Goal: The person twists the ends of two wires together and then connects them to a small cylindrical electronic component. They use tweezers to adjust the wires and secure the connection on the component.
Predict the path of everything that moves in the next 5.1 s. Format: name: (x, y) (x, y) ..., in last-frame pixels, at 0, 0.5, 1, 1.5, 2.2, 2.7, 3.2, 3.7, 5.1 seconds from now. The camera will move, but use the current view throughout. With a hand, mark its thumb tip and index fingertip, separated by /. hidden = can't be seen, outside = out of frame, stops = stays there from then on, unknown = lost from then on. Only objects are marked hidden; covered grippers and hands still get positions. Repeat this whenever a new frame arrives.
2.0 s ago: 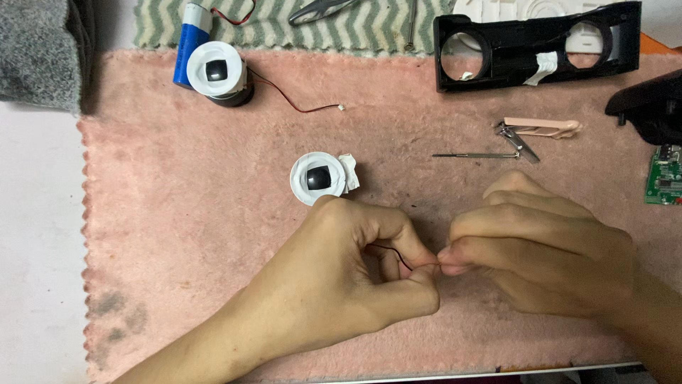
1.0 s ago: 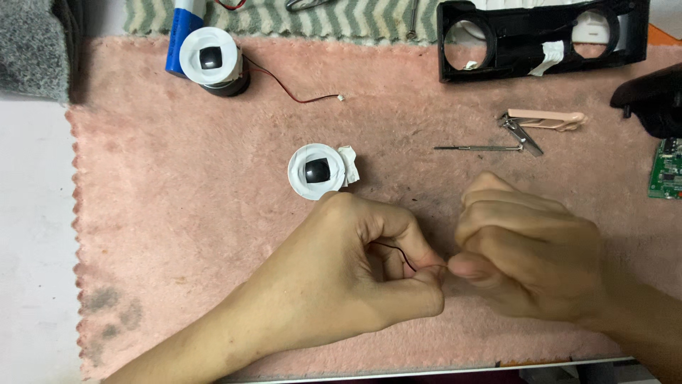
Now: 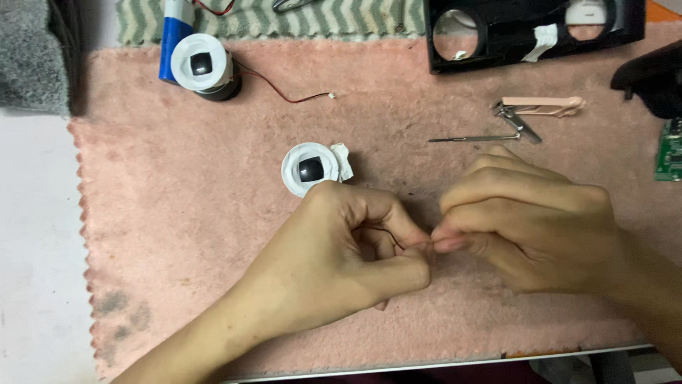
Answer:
left hand: (427, 269)/(424, 272) (429, 270)/(422, 274) (425, 265)/(425, 270) (425, 266)/(429, 270) (433, 271)/(418, 278) (428, 265)/(427, 269) (428, 270)/(428, 275) (429, 276)/(434, 278) (428, 251)/(404, 260)
right hand: (434, 244)/(436, 235) (440, 238)/(450, 242) (535, 196)/(478, 221) (439, 249)/(434, 237) (441, 252)/(478, 262) (446, 267)/(453, 223) (444, 233)/(439, 241) (446, 250)/(447, 244) (430, 247)/(434, 242)

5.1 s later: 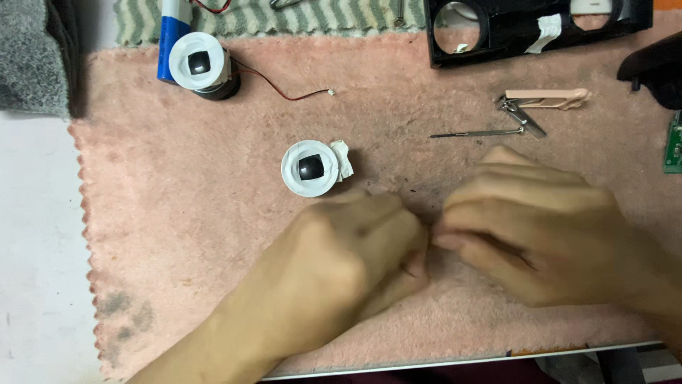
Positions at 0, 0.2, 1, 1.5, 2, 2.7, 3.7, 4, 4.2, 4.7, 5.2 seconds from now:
red and black wire with white connector: hidden (412, 205) (390, 245) (424, 220) (384, 220) (402, 235) (419, 195) (420, 198) (416, 195) (420, 192) (429, 200)
left hand: (430, 246)/(406, 256) (426, 221)/(398, 262) (424, 280)/(421, 283) (434, 257)/(398, 252) (412, 242)/(404, 248) (421, 255)/(410, 260) (421, 224)/(403, 219) (418, 222)/(401, 223) (415, 216)/(394, 221) (415, 215)/(401, 216) (423, 227)/(416, 219)
right hand: (433, 242)/(437, 238) (443, 233)/(440, 241) (459, 258)/(448, 246) (450, 235)/(453, 239) (459, 233)/(460, 213) (452, 232)/(453, 233) (439, 219)/(440, 203) (446, 211)/(443, 212) (447, 209)/(441, 215) (491, 161)/(466, 157) (455, 195)/(472, 197)

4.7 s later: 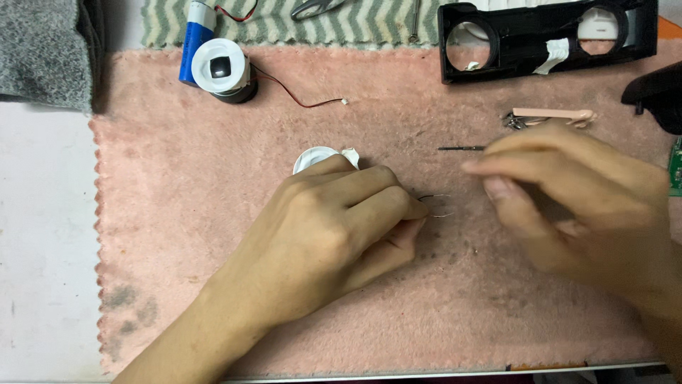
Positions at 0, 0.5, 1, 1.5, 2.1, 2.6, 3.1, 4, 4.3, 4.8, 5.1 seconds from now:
red and black wire with white connector: (425, 197) (434, 205) (446, 218) (459, 230) (524, 227) (516, 182) (514, 204) (519, 229) (485, 239) (488, 239) (486, 225)
small round speaker with white rim and tape: (321, 159) (321, 159) (321, 159) (325, 166) (330, 176) (406, 189) (412, 172) (394, 176) (401, 173) (410, 166) (401, 163)
left hand: (419, 219)/(406, 219) (427, 231)/(421, 223) (477, 240)/(459, 186) (430, 284)/(422, 227) (385, 214)/(350, 166) (440, 250)/(399, 171) (412, 235)/(418, 139) (416, 208)/(418, 164) (420, 209)/(404, 175) (427, 216)/(391, 178) (417, 187)/(390, 175)
right hand: (495, 171)/(470, 167) (459, 202)/(475, 206) (478, 226)/(466, 196) (530, 204)/(508, 198) (510, 190)/(492, 174) (511, 171)/(514, 157) (501, 221)/(500, 219) (509, 224)/(500, 215) (478, 239)/(463, 239) (480, 217)/(469, 224) (480, 219)/(463, 216)

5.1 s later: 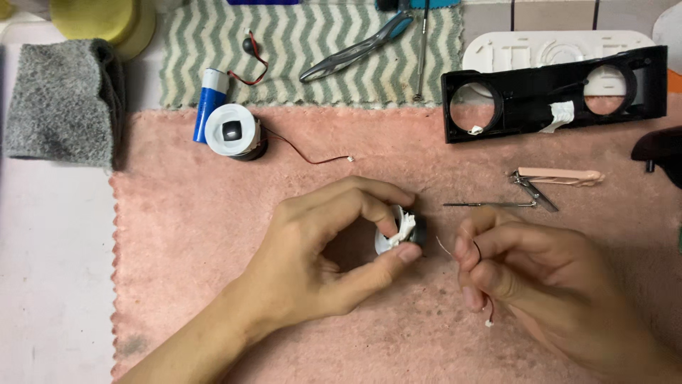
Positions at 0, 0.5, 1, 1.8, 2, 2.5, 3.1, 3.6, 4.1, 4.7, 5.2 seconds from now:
red and black wire with white connector: (482, 279) (479, 267) (480, 252) (462, 236) (462, 237) (492, 236) (461, 280) (439, 290) (442, 292) (450, 300) (442, 295)
small round speaker with white rim and tape: (399, 231) (398, 237) (395, 237) (387, 241) (387, 244) (390, 236) (385, 252) stops
left hand: (414, 254)/(389, 241) (392, 244)/(390, 244) (386, 236)/(383, 244) (373, 241)/(366, 231) (367, 249)/(373, 250) (391, 264)/(390, 255) (445, 352)/(451, 305) (433, 324)/(437, 311) (439, 325)/(436, 320) (442, 328)/(438, 323) (427, 311)/(428, 307)
right hand: (476, 273)/(460, 270) (492, 250)/(468, 247) (485, 255)/(472, 227) (462, 257)/(445, 242) (465, 258)/(452, 251) (491, 247)/(479, 259) (476, 292)/(466, 284) (468, 296)/(448, 277) (459, 312)/(450, 286) (477, 297)/(459, 287) (459, 296)/(440, 296)

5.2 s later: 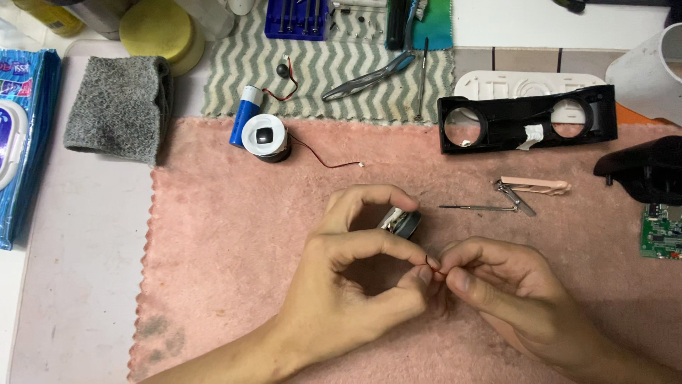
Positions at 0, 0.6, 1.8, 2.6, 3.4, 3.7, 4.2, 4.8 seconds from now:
red and black wire with white connector: (439, 272) (438, 279) (459, 261) (447, 241) (447, 247) (447, 247) (444, 245) (434, 246)
left hand: (427, 276)/(429, 270) (436, 288)/(432, 279) (391, 258)/(417, 197) (399, 260)/(396, 213) (404, 260)/(396, 222) stops
right hand: (453, 280)/(437, 281) (444, 295)/(450, 282) (471, 261)/(469, 264) (457, 233)/(461, 239) (456, 238)/(461, 246) (457, 238)/(461, 244) (451, 239)/(459, 243) (441, 247)/(448, 247)

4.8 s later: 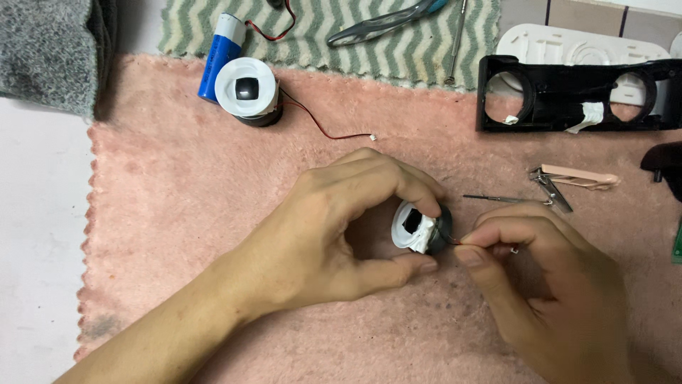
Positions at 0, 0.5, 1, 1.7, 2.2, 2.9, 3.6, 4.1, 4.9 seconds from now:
red and black wire with white connector: (455, 243) (452, 246) (448, 254) (453, 275) (452, 282) (443, 273) (446, 268) (448, 265) (462, 262)
left hand: (437, 272)/(432, 221) (441, 257)/(437, 223) (445, 260)/(441, 215) (437, 267)/(439, 208) (437, 274)/(438, 216) (435, 268)/(440, 212) (436, 270)/(436, 212) (440, 267)/(439, 212) (442, 252)/(447, 212)
right hand: (465, 245)/(473, 246) (460, 247)/(468, 250) (448, 261)/(453, 256) (448, 252)/(443, 225) (444, 252)/(443, 238) (444, 260)/(449, 258) (447, 248)/(456, 229) (452, 235)/(459, 232) (430, 261)/(469, 229)

